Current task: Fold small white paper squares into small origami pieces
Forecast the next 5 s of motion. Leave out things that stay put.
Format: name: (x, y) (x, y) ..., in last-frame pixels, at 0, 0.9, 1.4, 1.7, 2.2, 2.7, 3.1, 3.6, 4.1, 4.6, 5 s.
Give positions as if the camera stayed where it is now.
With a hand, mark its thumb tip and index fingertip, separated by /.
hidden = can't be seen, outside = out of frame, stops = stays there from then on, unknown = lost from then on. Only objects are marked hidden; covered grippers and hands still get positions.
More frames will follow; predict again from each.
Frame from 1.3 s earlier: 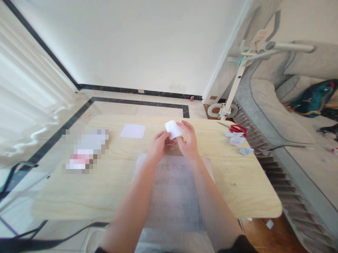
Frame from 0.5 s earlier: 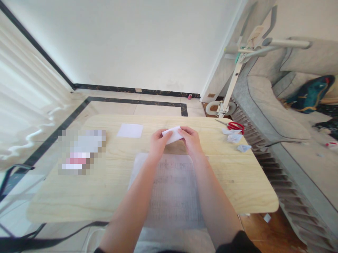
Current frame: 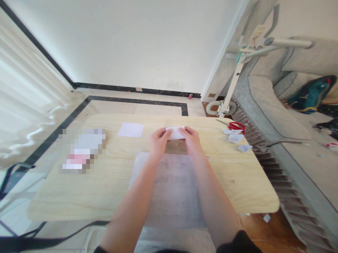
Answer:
small folded white paper: (175, 133) (174, 134) (174, 133) (175, 132) (175, 130) (176, 130) (178, 130) (178, 130) (177, 131) (170, 123) (174, 125)
left hand: (172, 131)/(173, 132) (167, 129)/(170, 130) (166, 129)/(170, 130) (168, 128)/(171, 129) (171, 129)/(172, 132) (173, 130)/(173, 126) (171, 129)/(174, 131) (171, 129)/(174, 131) (173, 131)/(175, 133) (166, 127)/(166, 129) (174, 132)/(174, 134)
right hand: (179, 130)/(179, 132) (178, 130)/(178, 135) (178, 130)/(178, 135) (181, 128)/(180, 133) (181, 128)/(179, 131) (182, 126)/(182, 133) (185, 125)/(185, 133) (184, 125)/(182, 130) (183, 127)/(181, 130) (174, 132)/(173, 132) (178, 129)/(178, 132)

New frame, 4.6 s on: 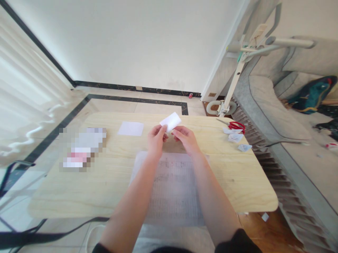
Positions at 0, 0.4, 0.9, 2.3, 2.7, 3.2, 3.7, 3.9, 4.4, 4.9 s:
small folded white paper: (171, 122) (175, 124) (173, 123) (173, 121) (173, 121) (174, 122) (174, 122) (174, 122) (176, 124) (177, 126)
left hand: (166, 126)/(166, 128) (174, 131)/(174, 133) (173, 129)/(174, 132) (172, 129)/(173, 134) (173, 130)/(173, 135) (174, 131)/(175, 135) (176, 131)/(177, 137) (177, 131)/(177, 137) (177, 134)/(177, 139) (176, 135)/(176, 141)
right hand: (174, 131)/(173, 131) (178, 128)/(178, 131) (177, 129)/(177, 132) (175, 130)/(174, 133) (176, 130)/(176, 133) (176, 129)/(177, 133) (177, 128)/(178, 134) (177, 128)/(179, 133) (183, 126)/(183, 131) (190, 125)/(188, 129)

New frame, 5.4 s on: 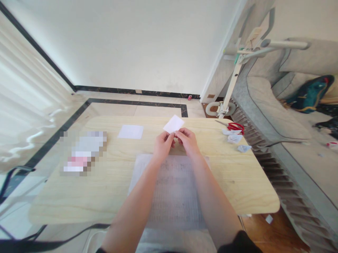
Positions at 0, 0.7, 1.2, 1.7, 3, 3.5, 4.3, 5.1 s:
small folded white paper: (173, 125) (173, 125) (173, 124) (170, 124) (168, 125) (169, 124) (146, 119) (168, 125)
left hand: (175, 134)/(175, 141) (175, 136)/(174, 142) (171, 132)/(169, 138) (166, 129)/(165, 132) (171, 131)/(170, 135) (172, 131)/(170, 135) (152, 126)/(156, 133) (171, 132)/(169, 137)

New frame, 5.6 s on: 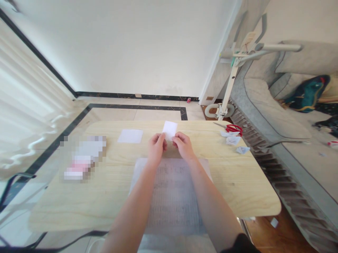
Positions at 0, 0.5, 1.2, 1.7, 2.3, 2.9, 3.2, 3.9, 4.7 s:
left hand: (165, 134)/(165, 142) (170, 135)/(168, 144) (169, 135)/(166, 143) (170, 135)/(168, 143) (171, 136)/(168, 143) (170, 135)/(168, 145) (172, 137)/(170, 145) stops

